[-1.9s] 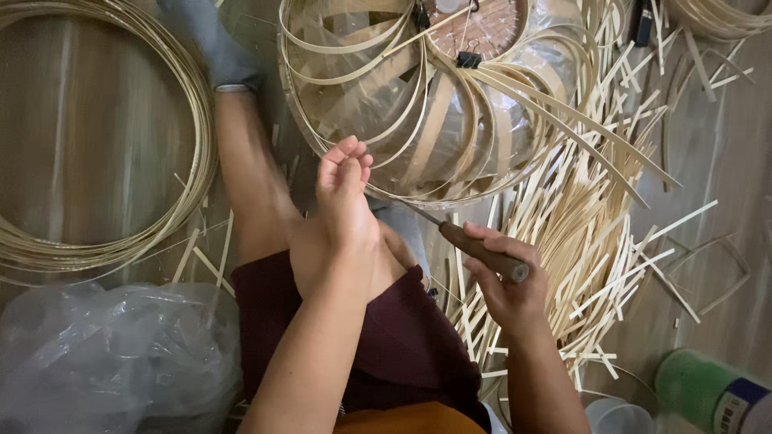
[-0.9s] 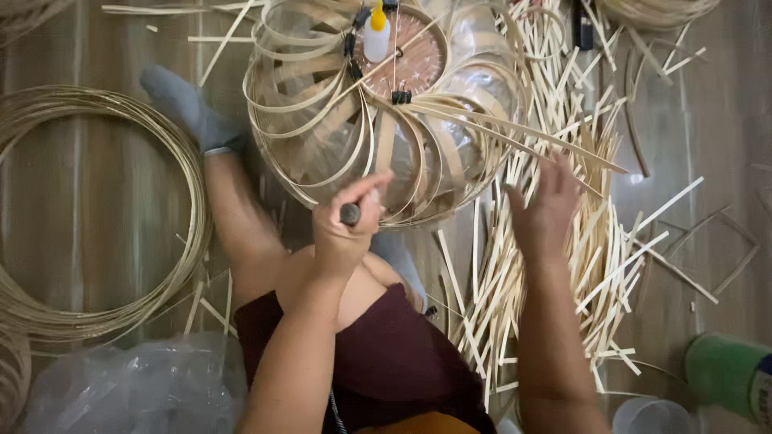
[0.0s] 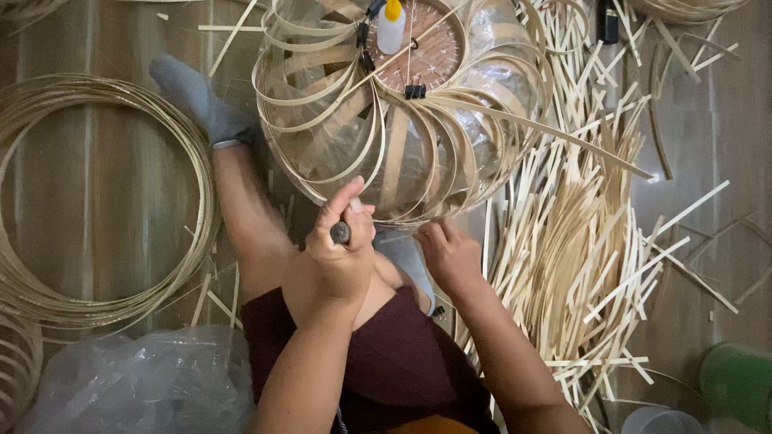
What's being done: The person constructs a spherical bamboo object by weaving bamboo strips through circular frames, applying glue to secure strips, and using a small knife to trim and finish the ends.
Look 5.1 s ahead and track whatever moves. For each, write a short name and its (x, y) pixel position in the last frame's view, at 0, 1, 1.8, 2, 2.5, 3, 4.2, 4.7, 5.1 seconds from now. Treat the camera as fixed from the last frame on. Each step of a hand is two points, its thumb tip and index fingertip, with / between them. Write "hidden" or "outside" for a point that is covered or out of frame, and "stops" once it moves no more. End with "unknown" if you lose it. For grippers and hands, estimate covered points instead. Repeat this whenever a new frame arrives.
small knife with wooden handle: (340, 233) (362, 277) (473, 243) (477, 242) (446, 247) (442, 242) (566, 239) (519, 92) (496, 107)
round woven bamboo frame: (402, 94) (402, 94) (402, 94) (402, 94) (402, 94) (402, 94) (402, 94) (391, 82) (388, 89)
left hand: (356, 208)/(358, 185) (400, 223)/(406, 204) (399, 250)/(402, 234) (400, 247)/(405, 232) (383, 239)/(383, 220) (383, 237)/(377, 220) (457, 247)/(445, 188) (427, 220)/(394, 164) (425, 215)/(392, 158)
right hand: (415, 234)/(424, 231) (416, 256)/(420, 232) (542, 185)/(583, 157) (545, 183)/(581, 154) (455, 235)/(460, 233) (437, 224)/(442, 222) (481, 221)/(472, 216) (505, 106)/(515, 103) (503, 113)/(522, 112)

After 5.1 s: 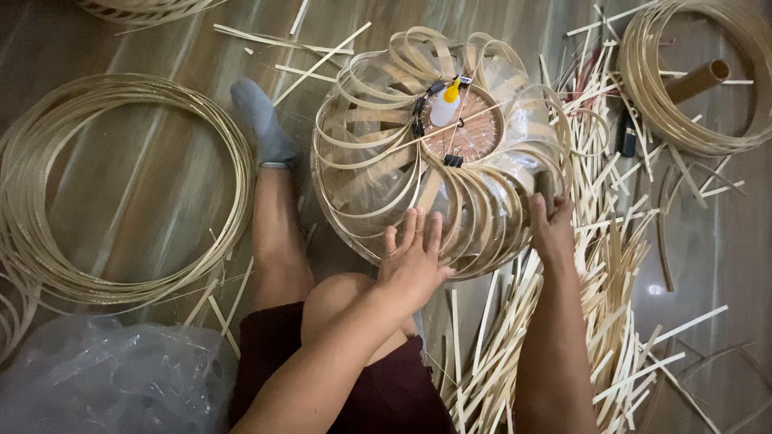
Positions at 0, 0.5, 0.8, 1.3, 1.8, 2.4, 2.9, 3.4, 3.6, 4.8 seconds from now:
small knife with wooden handle: (544, 193) (477, 276) (528, 305) (468, 334) (456, 373) stops
round woven bamboo frame: (442, 154) (447, 165) (455, 168) (458, 171) (450, 174) (442, 173) stops
pair of flat bamboo strips: hidden hidden hidden hidden hidden hidden (533, 341) (558, 331) (496, 300) (544, 270)
left hand: (452, 270)/(434, 213) (424, 228)/(391, 173) (428, 239)/(399, 179) (454, 258)/(470, 213) (448, 249)/(452, 220) (487, 243)/(483, 220) (481, 241)/(477, 220) (491, 257)/(496, 239) (494, 258)/(501, 236) (469, 244)/(473, 214)
right hand: (537, 197)/(553, 199) (456, 287)/(480, 262) (495, 323)/(514, 309) (454, 344)/(467, 336) (467, 347)/(473, 343) (514, 332)/(521, 330) (524, 335)/(529, 341) (558, 342)/(554, 335) (517, 372)/(510, 366) (523, 249)/(516, 228)

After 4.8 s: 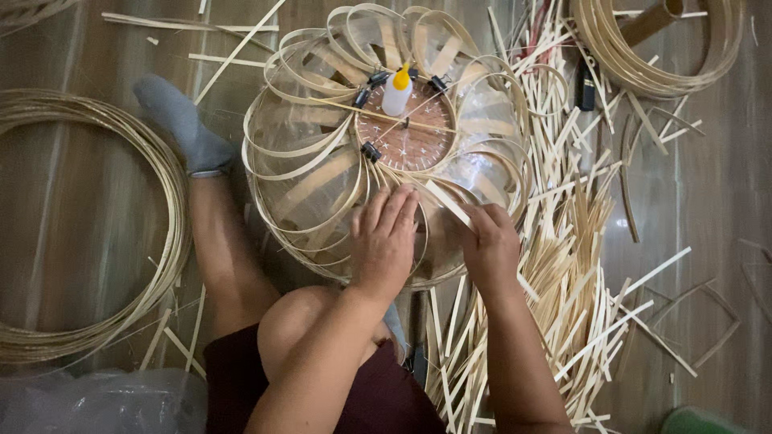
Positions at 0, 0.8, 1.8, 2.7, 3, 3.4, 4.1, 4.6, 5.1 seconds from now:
pair of flat bamboo strips: (495, 247) (498, 241) (513, 210) (516, 224) (507, 224) (508, 234) stops
left hand: (415, 227)/(416, 194) (427, 229)/(414, 185) (429, 230)/(420, 182) (431, 229)/(418, 177) (434, 227)/(418, 176) (436, 225)/(418, 174) (437, 223)/(421, 176) stops
right hand: (473, 224)/(464, 203) (445, 223)/(464, 189) (467, 187)/(464, 179) (449, 181)/(442, 170) (447, 179)/(439, 170) (446, 180)/(440, 170) (445, 192)/(452, 185) stops

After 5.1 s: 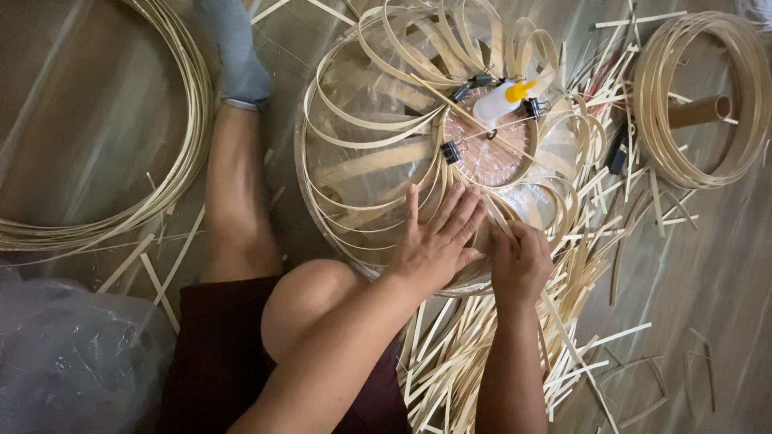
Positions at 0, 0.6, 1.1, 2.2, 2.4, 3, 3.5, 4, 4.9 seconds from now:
white glue bottle with yellow nozzle: (502, 101) (502, 101) (502, 101) (502, 101) (502, 101) (503, 125) (579, 177) (528, 260) (527, 247)
pair of flat bamboo strips: (543, 295) (546, 296) (563, 286) (556, 293) (558, 300) (548, 305) (555, 317) (569, 323) (565, 310)
right hand: (501, 229)/(511, 225) (501, 227)/(513, 221) (526, 226)/(526, 218) (514, 220)/(510, 213) (512, 215)/(518, 209) (486, 144)/(540, 117) (550, 183)/(570, 173) (514, 268)/(537, 253) (520, 248)/(536, 239)

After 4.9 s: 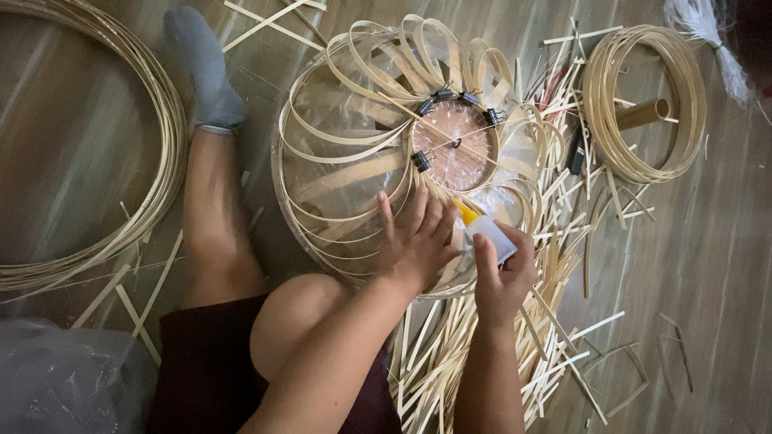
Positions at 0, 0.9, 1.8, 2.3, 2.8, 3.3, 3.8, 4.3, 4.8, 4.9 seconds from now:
white glue bottle with yellow nozzle: (486, 234) (493, 236) (511, 175) (465, 113) stops
black binder clip: (492, 117) (492, 117) (492, 117) (493, 113) (493, 110) (525, 107) (446, 177) stops
pair of flat bamboo strips: (531, 289) (534, 292) (535, 297) (515, 271) (535, 288) (542, 299) (538, 293) (503, 266) (494, 255) (493, 254)
right hand: (482, 236)/(495, 227) (492, 238)/(502, 230) (508, 195)/(512, 168) (453, 120)/(483, 104) (488, 122)/(511, 105) (535, 105)/(529, 104) (456, 175)/(458, 168) (454, 174)/(456, 167) stops

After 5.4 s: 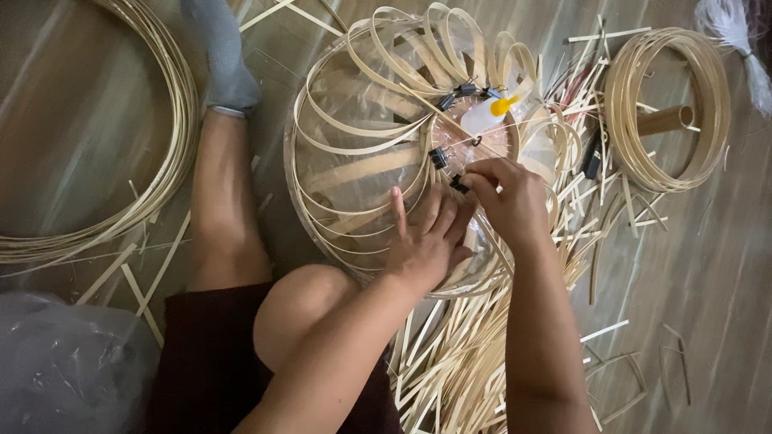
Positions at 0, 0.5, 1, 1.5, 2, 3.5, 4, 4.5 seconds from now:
small knife with wooden handle: hidden hidden (392, 351) (403, 335) (426, 344) (463, 341) (451, 316) (437, 290)
black binder clip: (460, 183) (488, 189) stops
pair of flat bamboo strips: (507, 260) (542, 297) (535, 297) stops
left hand: (470, 252)/(471, 198) (469, 254)/(473, 203) (471, 263)/(480, 218) (406, 215)/(381, 179) (379, 207)/(360, 183) (398, 217)/(391, 190) (458, 290)/(457, 231) (454, 305)/(446, 297)
right hand: (469, 177)/(473, 168) (490, 219)/(506, 198) (397, 328)/(404, 316) (392, 341)/(409, 336) (422, 341)/(424, 328) (437, 330)/(461, 322) (421, 305)/(441, 295) (524, 283)/(576, 275)

